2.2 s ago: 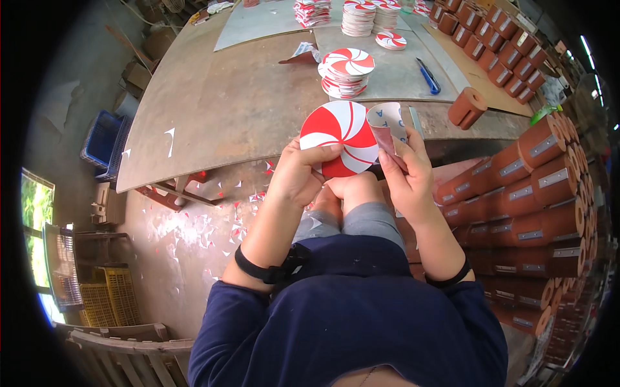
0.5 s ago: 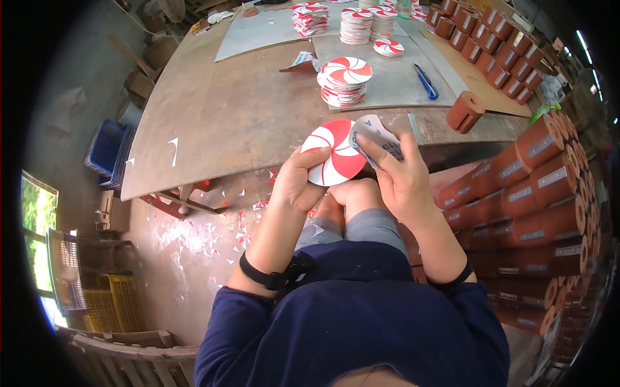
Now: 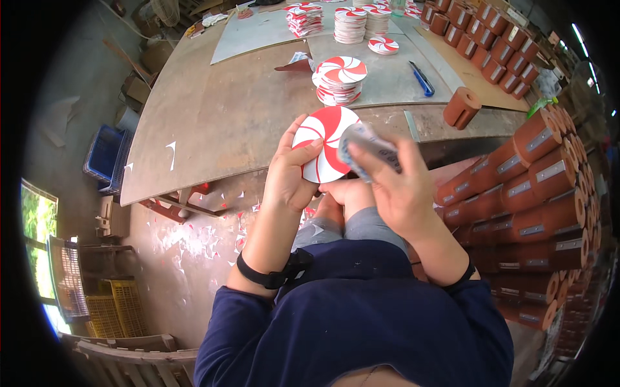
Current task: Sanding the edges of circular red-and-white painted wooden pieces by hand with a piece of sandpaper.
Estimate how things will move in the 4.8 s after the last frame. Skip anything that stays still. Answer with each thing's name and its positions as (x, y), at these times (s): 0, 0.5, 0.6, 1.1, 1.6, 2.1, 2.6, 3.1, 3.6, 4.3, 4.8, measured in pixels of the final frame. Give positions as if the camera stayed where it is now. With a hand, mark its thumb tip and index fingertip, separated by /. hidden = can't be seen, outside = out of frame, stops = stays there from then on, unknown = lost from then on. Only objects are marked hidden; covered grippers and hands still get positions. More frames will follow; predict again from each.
red-and-white swirl wooden disc: (326, 143) (322, 142) (317, 144) (317, 141) (333, 155) (326, 152) (325, 154) (329, 144) (331, 143) (316, 135) (341, 161)
curled piece of sandpaper: (366, 150) (371, 154) (367, 174) (376, 160) (378, 123) (392, 145) (388, 130) (393, 134) (388, 135) (366, 169) (382, 125)
left hand: (317, 139)/(304, 117) (316, 141)/(301, 120) (311, 141)/(297, 121) (307, 137)/(303, 121) (328, 147)/(335, 138) (318, 147)/(316, 133) (317, 146)/(311, 129) (318, 135)/(319, 126) (320, 133)/(322, 128) (298, 129)/(306, 123) (335, 158)/(334, 135)
right hand: (366, 179)/(361, 146) (368, 182)/(359, 156) (372, 191)/(362, 166) (373, 185)/(366, 162) (381, 151)/(372, 128) (383, 178)/(375, 151) (386, 160)/(373, 135) (380, 172)/(370, 140) (367, 171)/(372, 132) (367, 186)/(360, 166) (384, 155)/(375, 129)

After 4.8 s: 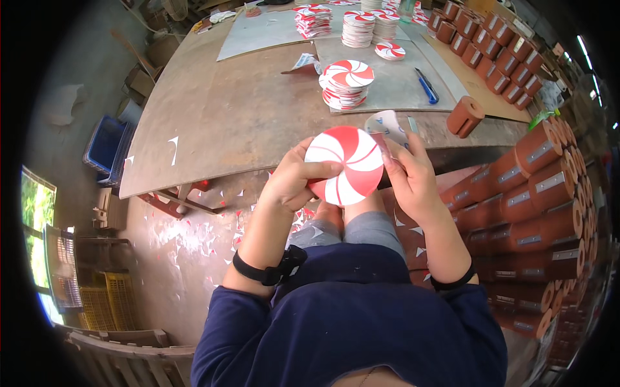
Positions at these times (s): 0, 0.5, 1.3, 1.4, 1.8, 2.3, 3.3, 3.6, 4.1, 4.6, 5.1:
red-and-white swirl wooden disc: (344, 164) (328, 152) (322, 142) (321, 143) (324, 139) (289, 133) (294, 129) (291, 138) (333, 146) stops
curled piece of sandpaper: (387, 131) (377, 166) (365, 183) (379, 162) (376, 174) (351, 182) (378, 161) (542, 130) (431, 128) (403, 150) (374, 160)
left hand: (339, 162)/(338, 139) (317, 139)/(320, 127) (311, 132)/(318, 125) (312, 134)/(320, 126) (311, 130)/(319, 123) (280, 127)/(289, 122) (285, 129)/(292, 115) (282, 136)/(290, 124) (323, 139)/(328, 126) (328, 137)/(333, 125) (321, 136)/(326, 127)
right hand: (387, 160)/(379, 134) (379, 189)/(370, 166) (367, 198)/(364, 174) (368, 193)/(370, 166) (372, 196)/(367, 172) (354, 200)/(349, 176) (377, 188)/(376, 162) (518, 139)/(533, 122) (422, 150)/(427, 121) (382, 180)/(389, 150) (372, 184)/(370, 158)

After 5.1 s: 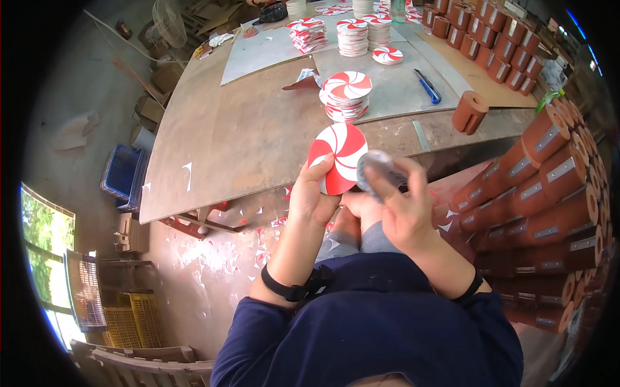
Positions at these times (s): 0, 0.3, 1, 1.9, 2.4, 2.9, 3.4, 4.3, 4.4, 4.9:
red-and-white swirl wooden disc: (337, 159) (335, 155) (348, 160) (338, 156) (333, 157) (331, 154) (327, 148) (324, 149) (331, 154) (340, 175)
curled piece of sandpaper: (379, 171) (402, 170) (404, 130) (378, 173) (391, 175) (401, 171) (420, 157) (421, 157) (422, 157) (427, 150)
left hand: (326, 152)/(332, 141) (324, 150)/(327, 141) (345, 164)/(344, 145) (334, 158)/(334, 144) (329, 157)/(331, 143) (326, 159)/(317, 138) (316, 166)/(314, 136) (320, 166)/(316, 139) (323, 166)/(314, 142) (334, 178)/(325, 163)
right hand: (380, 194)/(374, 170) (396, 192)/(394, 167) (398, 166)/(385, 141) (373, 197)/(370, 170) (390, 189)/(382, 168) (398, 190)/(394, 172) (411, 176)/(409, 164) (412, 178)/(410, 158) (413, 175)/(412, 163) (416, 174)/(417, 152)

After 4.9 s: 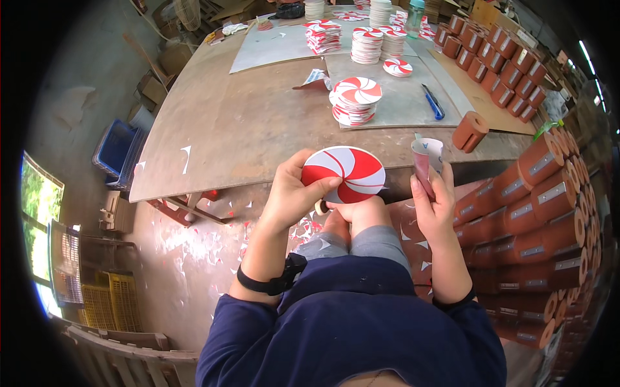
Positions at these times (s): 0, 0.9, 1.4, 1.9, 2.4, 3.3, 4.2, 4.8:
red-and-white swirl wooden disc: (343, 175) (373, 170) (337, 169) (334, 189) (334, 200) (328, 193) (331, 192) (331, 211)
curled piece of sandpaper: (427, 161) (440, 155) (412, 172) (393, 182) (384, 214) (405, 178) (378, 214) (398, 186)
left hand: (337, 177)/(330, 162) (363, 190)/(357, 162) (327, 158)/(322, 149) (332, 172)/(329, 159) (335, 190)/(335, 170) (331, 175)/(334, 164) (332, 174)/(333, 165) (337, 203)/(336, 182)
right hand: (415, 181)/(418, 161) (402, 175)/(418, 152) (392, 192)/(397, 173) (392, 204)/(382, 183) (385, 221)/(375, 202) (390, 202)/(388, 180) (377, 219)/(369, 206) (399, 209)/(387, 192)

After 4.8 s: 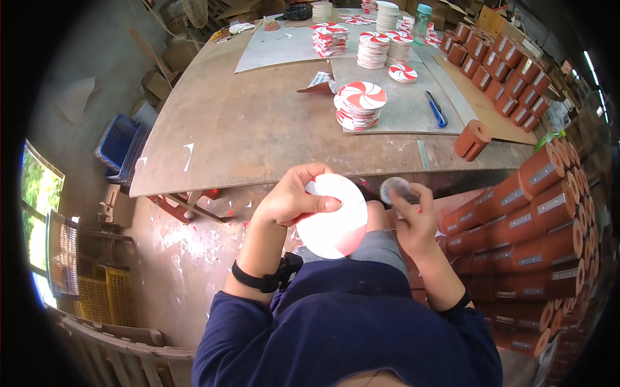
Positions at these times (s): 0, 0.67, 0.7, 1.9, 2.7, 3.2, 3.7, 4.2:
red-and-white swirl wooden disc: (331, 215) (333, 226) (333, 223) (348, 179) (341, 181) (342, 176) (342, 181) (344, 198)
curled piece of sandpaper: (398, 192) (420, 190) (418, 194) (400, 180) (397, 178) (392, 187) (395, 183) (420, 180)
left hand: (337, 206)/(337, 186) (342, 227)/(344, 206) (342, 224)/(345, 201) (348, 179)/(347, 162) (338, 181)/(338, 161) (338, 173)/(337, 159) (342, 184)/(342, 161) (344, 207)/(346, 173)
right hand: (398, 214)/(388, 197) (405, 212)/(406, 188) (404, 218)/(400, 193) (396, 199)/(393, 180) (391, 201)/(388, 179) (387, 206)/(385, 181) (393, 203)/(386, 187) (407, 195)/(404, 179)

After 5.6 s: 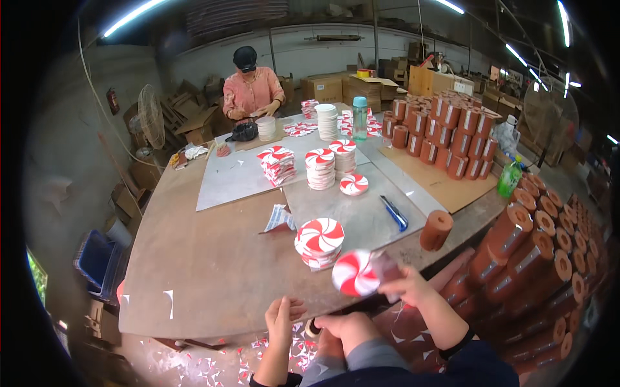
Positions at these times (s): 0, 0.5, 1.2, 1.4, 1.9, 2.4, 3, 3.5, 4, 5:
red-and-white swirl wooden disc: (357, 273) (348, 182) stops
curled piece of sandpaper: (387, 272) (363, 179) (343, 191) (341, 191) (345, 193) (332, 249) (339, 281) (369, 299) (354, 332) (360, 339)
red-and-white swirl wooden disc: (321, 236) (321, 236) (321, 236) (321, 236) (321, 236) (315, 235) (299, 262) (307, 313) (310, 328) (318, 337)
left hand: (281, 301)/(292, 304) (272, 312)/(275, 315) (272, 315)/(273, 317) (271, 316)/(273, 319) (275, 300)/(275, 300) (319, 255)/(292, 241) (300, 267)/(289, 255) (310, 316)/(301, 296) (312, 332)/(304, 309) (315, 343)/(312, 317)
right hand: (380, 290)/(372, 276) (356, 178)/(358, 177) (338, 197)/(340, 192) (333, 198)/(335, 194) (342, 202)/(338, 195) (335, 262)/(333, 236) (339, 298)/(338, 261) (360, 323)/(357, 295) (360, 335)/(348, 324) (358, 345)/(350, 335)

